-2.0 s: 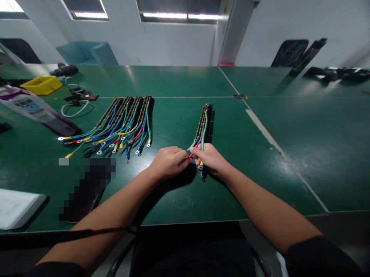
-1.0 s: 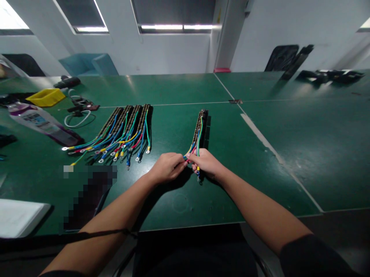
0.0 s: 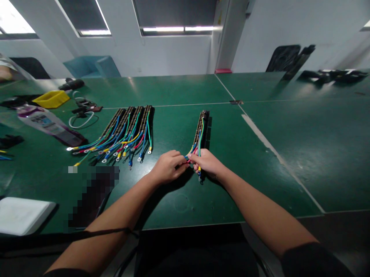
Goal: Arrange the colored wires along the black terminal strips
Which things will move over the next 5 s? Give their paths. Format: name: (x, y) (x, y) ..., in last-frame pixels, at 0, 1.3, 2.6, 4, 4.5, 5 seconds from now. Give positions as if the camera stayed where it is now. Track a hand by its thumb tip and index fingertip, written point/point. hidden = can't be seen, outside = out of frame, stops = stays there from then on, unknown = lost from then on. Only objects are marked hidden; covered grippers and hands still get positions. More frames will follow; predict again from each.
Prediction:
left hand: (188, 164)/(183, 167) (189, 164)/(184, 169) (191, 165)/(190, 166) stops

